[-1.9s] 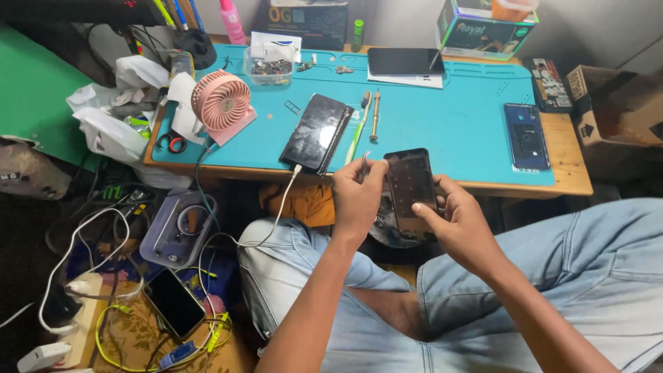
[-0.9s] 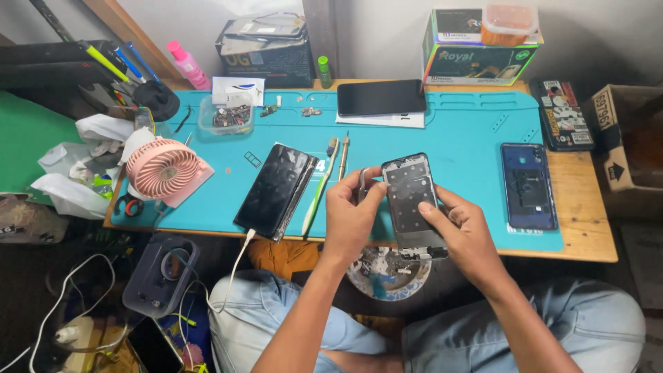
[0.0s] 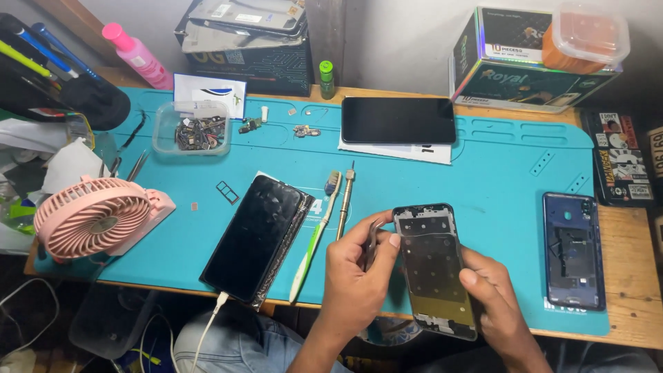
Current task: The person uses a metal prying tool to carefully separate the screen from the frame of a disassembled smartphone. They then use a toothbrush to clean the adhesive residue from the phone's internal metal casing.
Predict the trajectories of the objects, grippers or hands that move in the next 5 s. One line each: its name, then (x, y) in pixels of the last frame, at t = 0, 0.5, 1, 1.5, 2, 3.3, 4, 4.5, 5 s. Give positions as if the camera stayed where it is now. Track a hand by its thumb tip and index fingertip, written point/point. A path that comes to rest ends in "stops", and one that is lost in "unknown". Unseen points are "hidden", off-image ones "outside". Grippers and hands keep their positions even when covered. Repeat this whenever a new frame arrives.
disassembled smartphone frame: (435, 271) (458, 264) (457, 264) (461, 272) (466, 269) (463, 272) (458, 270) (464, 272) (462, 275)
thin metal prying tool: (371, 245) (337, 230) (358, 234) (380, 238) (403, 242) (417, 233) (416, 235) (411, 233) (409, 231)
left hand: (395, 236)/(403, 216) (337, 227)/(341, 197) (339, 216)/(332, 197) (338, 210)/(335, 206) (412, 239)/(421, 240) (421, 237)/(435, 219) (424, 236)/(440, 224) (421, 235)/(438, 233) (419, 230)/(432, 229)
right hand: (462, 269)/(421, 255) (484, 259)/(438, 237) (482, 257)/(438, 234) (481, 268)/(446, 229) (498, 259)/(452, 226) (492, 265)/(459, 209) (484, 270)/(463, 203) (489, 263)/(459, 202) (491, 267)/(449, 219)

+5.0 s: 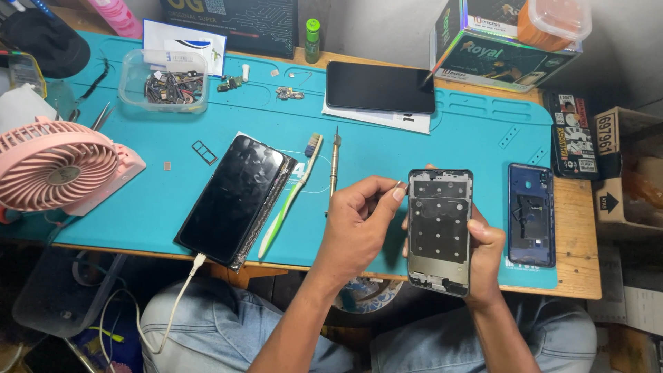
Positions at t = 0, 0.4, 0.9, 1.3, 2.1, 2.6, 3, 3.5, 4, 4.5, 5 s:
left hand: (402, 189)/(414, 188) (411, 194)/(424, 187) (397, 189)/(409, 195) (408, 190)/(419, 189) (414, 199)/(425, 189) (410, 198)/(424, 188) (406, 191)/(419, 184) (405, 191)/(417, 182) (412, 197)/(426, 187) stops
right hand: (467, 222)/(429, 182) (468, 226)/(433, 177) (460, 229)/(427, 182) (471, 233)/(435, 178) (479, 228)/(441, 180) (469, 233)/(438, 190) (457, 240)/(433, 175) (456, 238)/(430, 173) (462, 233)/(434, 175) (466, 230)/(434, 183) (471, 227)/(437, 187)

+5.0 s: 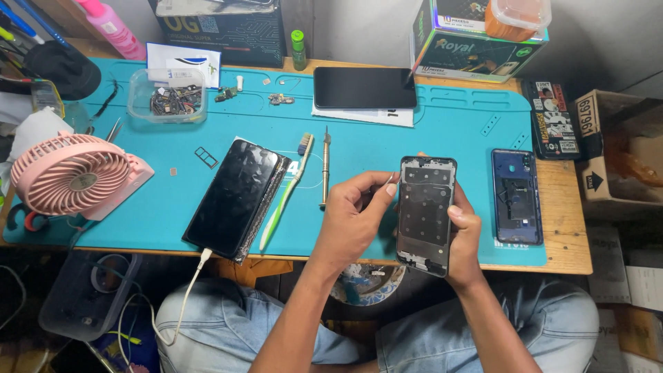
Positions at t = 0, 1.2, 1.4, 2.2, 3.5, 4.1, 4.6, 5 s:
left hand: (396, 184)/(408, 176) (387, 177)/(395, 189) (390, 178)/(397, 179) (397, 181)/(404, 173) (394, 184)/(404, 180) stops

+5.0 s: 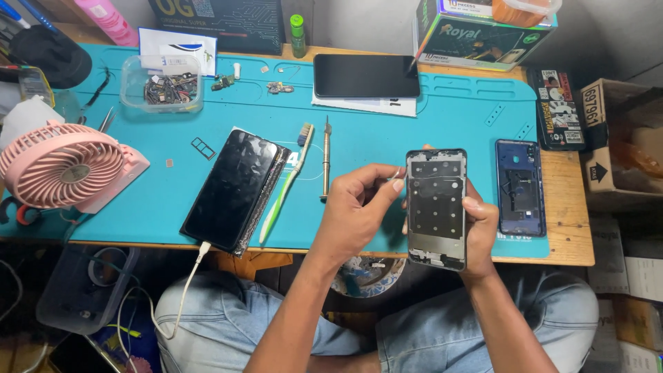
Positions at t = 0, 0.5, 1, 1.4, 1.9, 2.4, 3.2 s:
disassembled smartphone frame: (436, 209) (432, 207) (434, 203) (434, 202) (433, 198) (438, 195) (441, 194)
thin metal prying tool: (392, 179) (387, 174) (380, 175) (381, 173) (401, 184) (395, 199) (321, 194)
left hand: (403, 180)/(412, 175) (399, 174)/(409, 173) (386, 175)/(397, 168) (388, 177)/(397, 169) (406, 190)/(413, 175) (397, 207)/(407, 197) (316, 185)/(329, 181)
right hand: (467, 198)/(430, 165) (459, 192)/(422, 170) (461, 190)/(428, 165) (462, 187)/(430, 166) (462, 182)/(434, 159) (468, 177)/(428, 158) (471, 177)/(425, 163)

